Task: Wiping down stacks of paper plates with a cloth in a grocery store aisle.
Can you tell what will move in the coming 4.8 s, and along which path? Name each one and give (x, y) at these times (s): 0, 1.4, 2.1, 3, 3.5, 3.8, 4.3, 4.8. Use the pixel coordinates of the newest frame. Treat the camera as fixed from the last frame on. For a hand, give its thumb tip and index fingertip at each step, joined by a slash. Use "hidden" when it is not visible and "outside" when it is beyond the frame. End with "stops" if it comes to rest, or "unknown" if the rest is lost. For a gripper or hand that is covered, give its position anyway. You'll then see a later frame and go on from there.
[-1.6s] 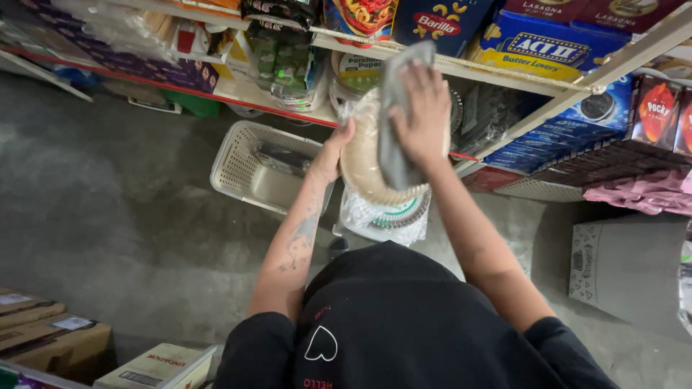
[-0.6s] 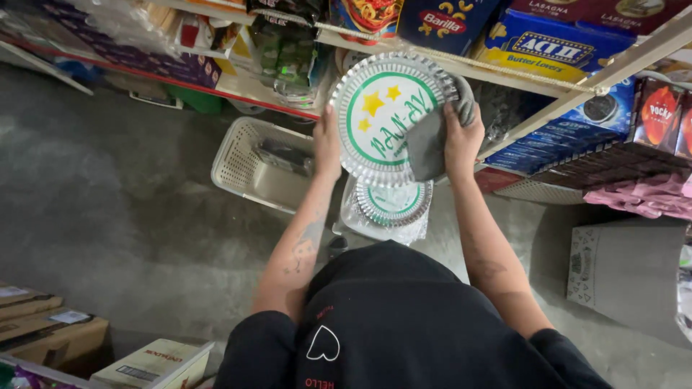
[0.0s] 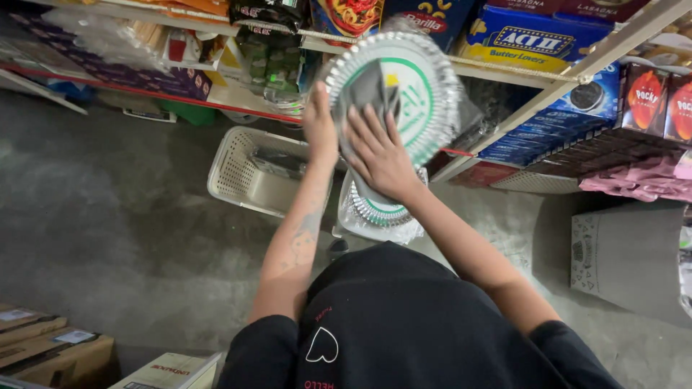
gray cleaning cloth: (365, 113) (428, 87) (401, 103) (416, 127) (387, 163) (422, 197) (439, 169) (434, 164)
wrapped stack of silver paper plates: (394, 99) (426, 113) (434, 112) (382, 104) (388, 145) (398, 157) (428, 137) (413, 140)
left hand: (321, 88)/(330, 89) (369, 94)/(378, 90) (367, 89)/(380, 92) (332, 87)/(349, 93) (347, 127)/(350, 137) (364, 128)/(366, 145) (397, 150)/(390, 146) (388, 136)/(384, 134)
right hand: (348, 156)/(347, 120) (406, 86)/(427, 50) (381, 115)/(385, 73) (384, 152)/(399, 118) (365, 204)/(369, 175) (427, 181)/(442, 180) (450, 157)/(461, 155) (447, 161)/(449, 159)

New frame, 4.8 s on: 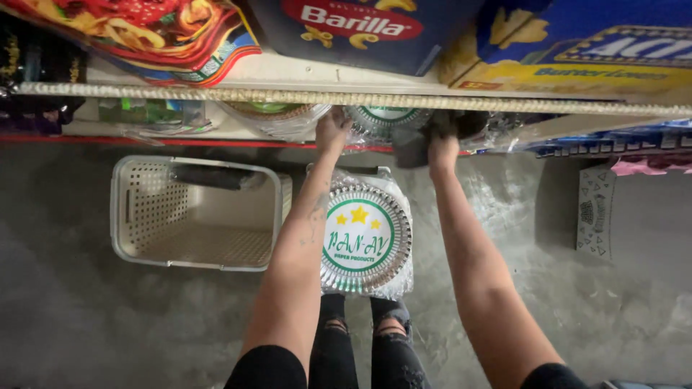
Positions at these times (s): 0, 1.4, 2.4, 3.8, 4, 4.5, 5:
gray cleaning cloth: (422, 140) (341, 364) (518, 338) (508, 377) (579, 298) outside (460, 370)
wrapped stack of silver paper plates: (387, 116) hidden hidden hidden hidden (448, 362) hidden
wrapped stack of silver paper plates: (359, 236) (460, 185) (527, 319) (541, 371) (438, 295) (282, 327) (368, 280)
left hand: (349, 119)/(343, 116) (328, 241)/(326, 220) (297, 343)/(324, 318) outside/(371, 295) (243, 342)/(298, 320) outside/(277, 223) (328, 335)/(358, 266)
right hand: (439, 136)/(442, 130) outside/(303, 292) (407, 301)/(597, 293) (391, 348)/(398, 335) (621, 220)/outside outside (430, 364)/(481, 264)

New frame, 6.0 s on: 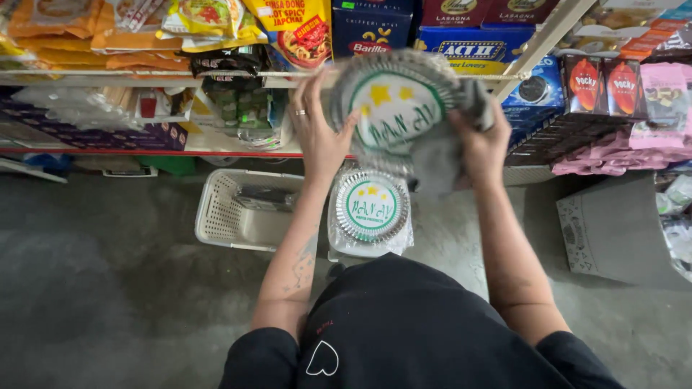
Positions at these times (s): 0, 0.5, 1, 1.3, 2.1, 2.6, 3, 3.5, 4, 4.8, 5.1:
gray cleaning cloth: (449, 146) (431, 122) (427, 121) (372, 157) (418, 101) (441, 122) (439, 122) (437, 134) (375, 155) (412, 154) (387, 133)
wrapped stack of silver paper plates: (398, 110) (419, 126) (395, 119) (404, 114) (416, 136) (400, 129) (398, 135) (401, 120) (389, 113) (397, 124) (414, 131)
left hand: (362, 111)/(324, 75) (368, 120)/(376, 134) (361, 112)/(364, 122) (349, 99)/(358, 107) (361, 113)/(368, 127) (348, 105)/(362, 127) (351, 106)/(361, 129) (352, 106)/(367, 105) (332, 97)/(353, 96) (336, 107)/(356, 108) (354, 111)/(364, 111)
right hand: (447, 115)/(466, 98) (437, 90)/(461, 57) (411, 113)/(421, 80) (365, 166)/(360, 136) (388, 112)/(417, 71) (429, 111)/(464, 77) (429, 109)/(447, 91) (444, 114)/(469, 94) (375, 196)/(358, 164) (401, 161)/(405, 131) (363, 156)/(365, 118)

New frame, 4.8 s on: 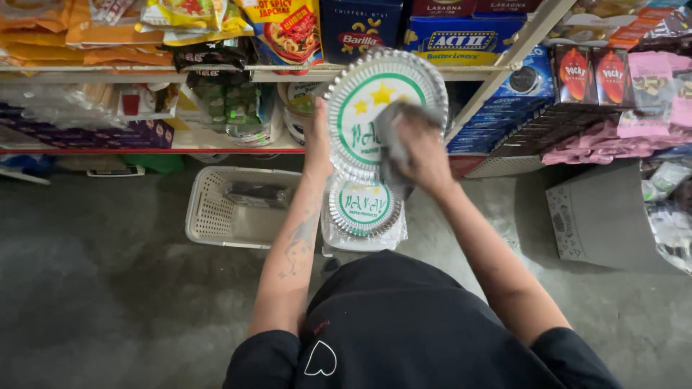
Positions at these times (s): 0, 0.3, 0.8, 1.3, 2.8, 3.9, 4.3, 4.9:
gray cleaning cloth: (401, 146) (375, 125) (371, 121) (370, 134) (355, 126) (405, 112) (352, 143) (385, 167)
wrapped stack of silver paper plates: (385, 116) (403, 122) (377, 92) (369, 95) (379, 116) (357, 102) (364, 108) (389, 195)
left hand: (322, 99)/(343, 101) (340, 103)/(352, 103) (310, 100)/(331, 101) (312, 100)/(328, 98) (316, 110)/(332, 116) (295, 113)/(314, 118) (305, 116)/(313, 110) (357, 166)/(358, 168)
right hand: (390, 153)/(393, 123) (352, 149)/(353, 110) (357, 144)/(365, 103) (345, 155)/(358, 118) (331, 148)/(338, 105) (389, 103)/(413, 72) (337, 177)/(329, 143) (373, 146)/(390, 138)

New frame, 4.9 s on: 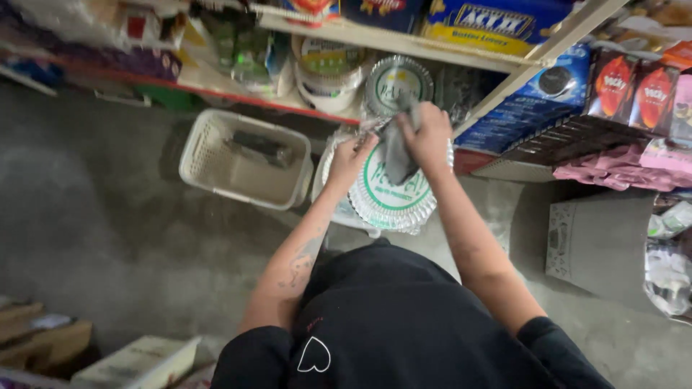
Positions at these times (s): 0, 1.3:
gray cleaning cloth: (400, 149) (414, 143)
wrapped stack of silver paper plates: (398, 178) (392, 121)
left hand: (371, 142)/(373, 144) (374, 130)/(363, 119)
right hand: (393, 124)/(413, 119) (419, 139)/(429, 133)

